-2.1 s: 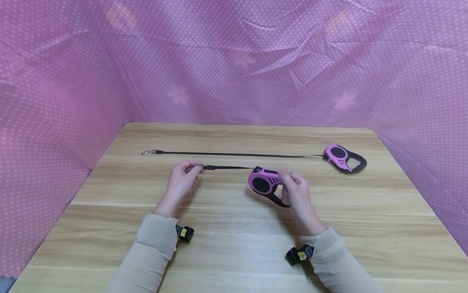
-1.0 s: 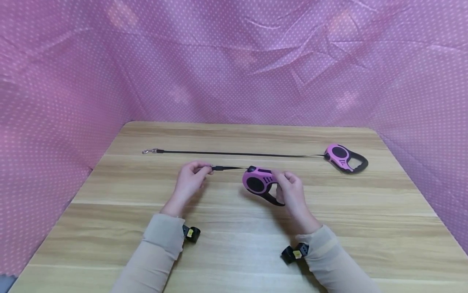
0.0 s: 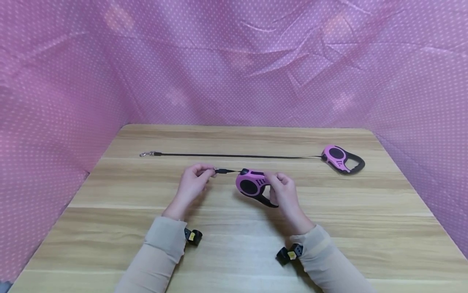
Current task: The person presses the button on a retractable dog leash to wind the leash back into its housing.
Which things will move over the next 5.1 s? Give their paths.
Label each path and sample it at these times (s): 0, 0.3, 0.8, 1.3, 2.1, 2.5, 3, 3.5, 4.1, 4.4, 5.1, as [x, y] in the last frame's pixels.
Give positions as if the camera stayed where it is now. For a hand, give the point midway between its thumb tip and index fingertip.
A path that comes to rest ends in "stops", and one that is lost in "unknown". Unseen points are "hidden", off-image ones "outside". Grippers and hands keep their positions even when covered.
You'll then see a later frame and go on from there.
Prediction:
pink and black retractable dog leash: [254, 186] [253, 187] [252, 186] [252, 187] [253, 189] [254, 190] [254, 190] [257, 191] [259, 188] [260, 187] [264, 187]
left hand: [211, 169] [213, 169] [215, 169] [218, 170] [223, 172] [223, 172] [222, 175] [224, 179] [224, 179] stops
right hand: [264, 178] [263, 178] [262, 179] [261, 179] [261, 180] [262, 181] [261, 182] [265, 185] [267, 188] [267, 191] [264, 204]

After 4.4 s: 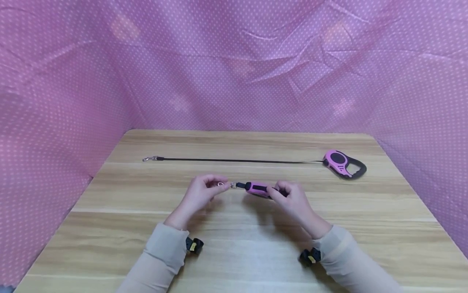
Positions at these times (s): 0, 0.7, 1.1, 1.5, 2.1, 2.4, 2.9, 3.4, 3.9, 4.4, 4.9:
left hand: [225, 184] [226, 187] [225, 185] [224, 184] [222, 187] [222, 187] [222, 189] [220, 190] [219, 192] stops
right hand: [268, 194] [265, 208] [266, 208] [265, 210] [262, 212] stops

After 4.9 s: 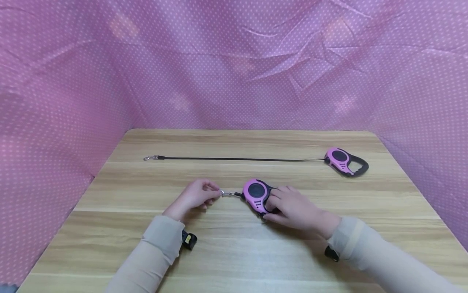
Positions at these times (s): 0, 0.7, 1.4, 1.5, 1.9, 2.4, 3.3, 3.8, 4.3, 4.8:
left hand: [217, 192] [201, 183] [185, 173] [182, 172] [171, 165] [158, 159] [152, 149] [148, 150] [149, 149] [154, 152]
right hand: [263, 213] [284, 187] [314, 169] [318, 168] [329, 167] [340, 165] [352, 159] [356, 157] stops

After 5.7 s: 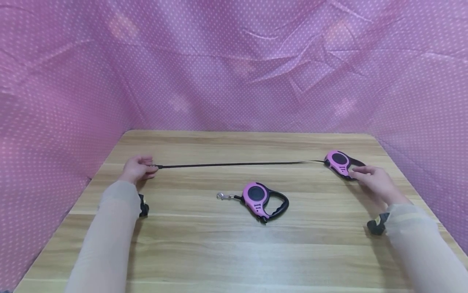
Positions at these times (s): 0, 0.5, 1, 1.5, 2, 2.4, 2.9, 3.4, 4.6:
pink and black retractable dog leash: [343, 164] [345, 167] [345, 167] [344, 168] [344, 168] [347, 168] [351, 164] [355, 164] [362, 156]
left hand: [152, 163] [153, 168] [153, 171] [155, 171] [154, 171] [154, 169] [155, 162] [155, 158] [142, 147]
right hand: [348, 171] [341, 179] [340, 181] [340, 182] [342, 178] [343, 183] [344, 173] [353, 165] [373, 153]

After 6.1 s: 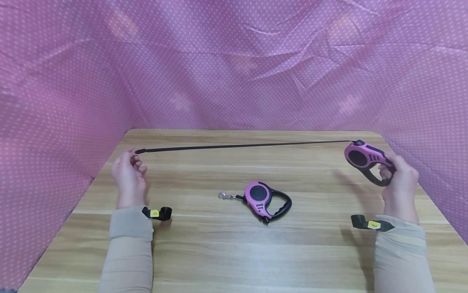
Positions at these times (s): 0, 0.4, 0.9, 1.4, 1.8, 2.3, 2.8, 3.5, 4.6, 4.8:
right hand: [382, 154] [382, 152] [383, 153] [381, 153] [380, 153] [377, 152] [375, 151] [374, 152] [370, 153] [370, 152]

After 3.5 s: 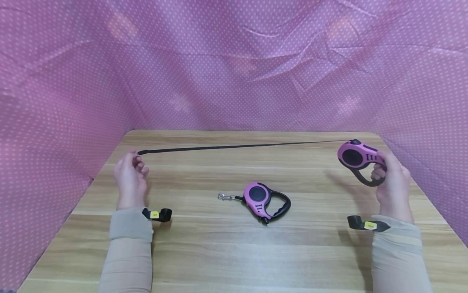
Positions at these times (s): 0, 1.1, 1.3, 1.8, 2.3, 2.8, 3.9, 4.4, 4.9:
pink and black retractable dog leash: [358, 159] [355, 159] [355, 159] [350, 160] [346, 161] [345, 161] [340, 160] [338, 162] [336, 163]
left hand: [135, 151] [138, 151] [138, 151] [145, 150] [150, 150] [154, 150] [158, 151] [162, 152] [164, 153]
right hand: [372, 154] [369, 154] [368, 154] [364, 155] [360, 155] [363, 158] [357, 157] [355, 159] [352, 159]

